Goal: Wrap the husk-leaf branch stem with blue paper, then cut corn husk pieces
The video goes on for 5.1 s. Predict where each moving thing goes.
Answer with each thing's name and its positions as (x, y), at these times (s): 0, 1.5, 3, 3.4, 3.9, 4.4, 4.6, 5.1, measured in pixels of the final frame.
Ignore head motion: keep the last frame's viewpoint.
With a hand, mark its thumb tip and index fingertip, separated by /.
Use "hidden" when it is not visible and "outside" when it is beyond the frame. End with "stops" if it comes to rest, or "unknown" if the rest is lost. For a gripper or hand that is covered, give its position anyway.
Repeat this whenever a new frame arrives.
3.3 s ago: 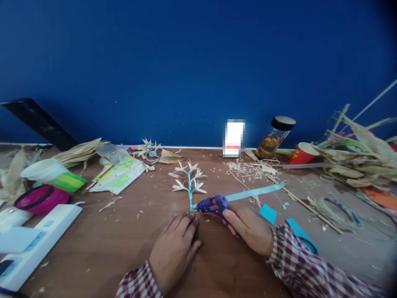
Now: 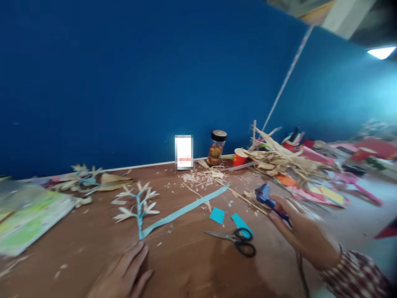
husk-leaf branch with blue stem: (139, 207) (138, 208) (142, 199) (142, 201) (148, 204) stops
long light-blue paper strip: (188, 208) (188, 208) (199, 205) (197, 204) (195, 201) (193, 201) stops
left hand: (144, 273)/(148, 249) (146, 272)/(148, 249) (141, 214)/(141, 218) (152, 220)/(149, 226) (157, 224)/(155, 228) (156, 225)/(156, 231) (156, 226)/(153, 239) (156, 225)/(152, 244)
right hand: (271, 214)/(267, 197) (141, 223)/(148, 229) (144, 223)/(145, 228) (156, 229)/(151, 229) (161, 230)/(159, 233) (161, 230)/(160, 234) (161, 230)/(161, 234) (163, 234)/(162, 238)

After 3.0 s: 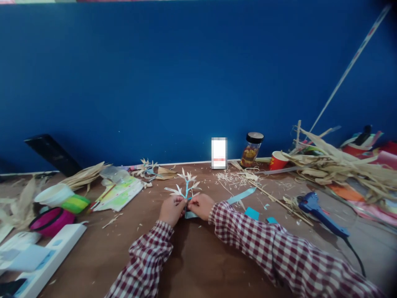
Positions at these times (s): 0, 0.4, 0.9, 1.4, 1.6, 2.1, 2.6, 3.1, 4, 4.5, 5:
husk-leaf branch with blue stem: (187, 189) (188, 190) (192, 193) (193, 194) (191, 193) (193, 194) (176, 187) (180, 188) stops
long light-blue paper strip: (237, 198) (236, 196) (234, 194) (231, 193) (230, 194) (230, 195) (224, 195) (226, 193) stops
left hand: (187, 199)/(187, 203) (197, 205)/(194, 210) (200, 209)/(198, 212) (199, 210)/(198, 215) (199, 211)/(196, 221) (199, 210)/(196, 224) (188, 201)/(186, 203) (193, 203)/(191, 213) (200, 209)/(192, 202) stops
right hand: (189, 207)/(189, 211) (199, 213)/(195, 213) (202, 215)/(201, 217) (202, 215)/(201, 219) (202, 215)/(202, 219) (204, 218)/(203, 221) (201, 213)/(201, 226) (194, 217)/(198, 218) (201, 211)/(204, 215) (199, 213)/(202, 215) (199, 213)/(202, 211)

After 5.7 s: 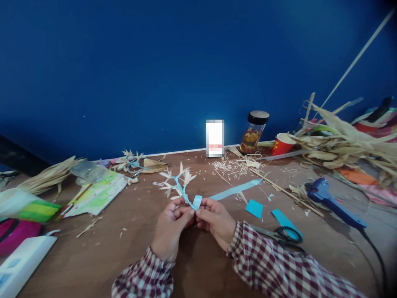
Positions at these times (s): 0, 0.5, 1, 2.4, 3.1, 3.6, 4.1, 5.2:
left hand: (195, 210)/(188, 199) (193, 209)/(187, 199) (195, 209)/(190, 199) (193, 208)/(194, 209) (195, 210)/(196, 211) (193, 206)/(191, 200) (192, 207)/(190, 201) (197, 210)/(193, 195)
right hand: (195, 211)/(195, 206) (192, 214)/(195, 209) (193, 212)/(197, 208) (198, 208)/(201, 215) (196, 213)/(199, 211) (198, 211)/(201, 207) (196, 213)/(199, 209) (198, 210)/(204, 206)

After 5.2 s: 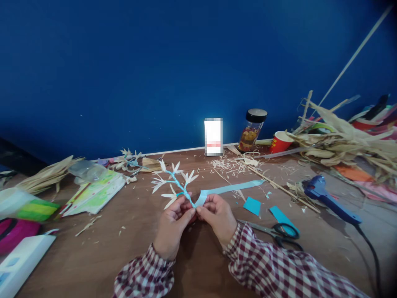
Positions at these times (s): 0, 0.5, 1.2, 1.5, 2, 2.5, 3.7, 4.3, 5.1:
husk-leaf branch with blue stem: (177, 182) (178, 182) (172, 182) (175, 183) (178, 179) (170, 188) (178, 185) (175, 186) (180, 183)
left hand: (195, 208)/(191, 193) (194, 209)/(189, 199) (192, 206)/(185, 198) (194, 208)/(186, 200) (194, 206)/(191, 195) (193, 217)/(189, 196) (195, 209)/(196, 200) (190, 204)/(190, 200) (192, 206)/(195, 201)
right hand: (196, 208)/(202, 204) (196, 212)/(200, 211) (193, 215)/(198, 209) (194, 211)/(199, 207) (196, 208)/(202, 207) (195, 219)/(189, 216) (200, 202)/(196, 205) (196, 210)/(197, 205) (194, 211)/(196, 207)

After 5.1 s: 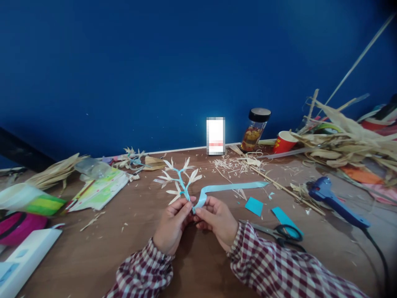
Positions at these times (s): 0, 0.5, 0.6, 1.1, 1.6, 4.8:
long light-blue paper strip: (227, 187) (228, 187) (228, 187) (228, 187) (228, 187) (224, 197)

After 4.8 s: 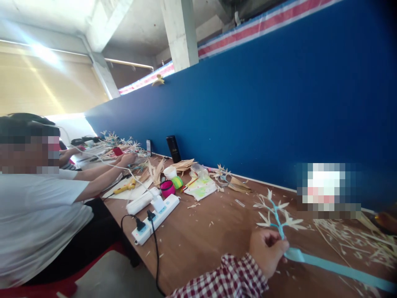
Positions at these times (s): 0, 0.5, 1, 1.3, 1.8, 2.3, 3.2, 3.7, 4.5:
husk-leaf branch with blue stem: (276, 215) (276, 216) (287, 223) (291, 225) (287, 220) (292, 222) (294, 223) (303, 227) (284, 220)
long light-blue paper strip: (341, 269) (344, 270) (358, 268) (357, 267) (358, 267) (362, 267) (361, 268) (369, 280) (361, 269)
left hand: (292, 241)/(289, 242) (290, 236)/(288, 238) (292, 241)/(292, 240) (297, 246)/(295, 240) (301, 249)/(294, 240) (302, 248)/(299, 243) (299, 246)/(296, 249) (299, 245)/(297, 249) (295, 244)/(288, 240)

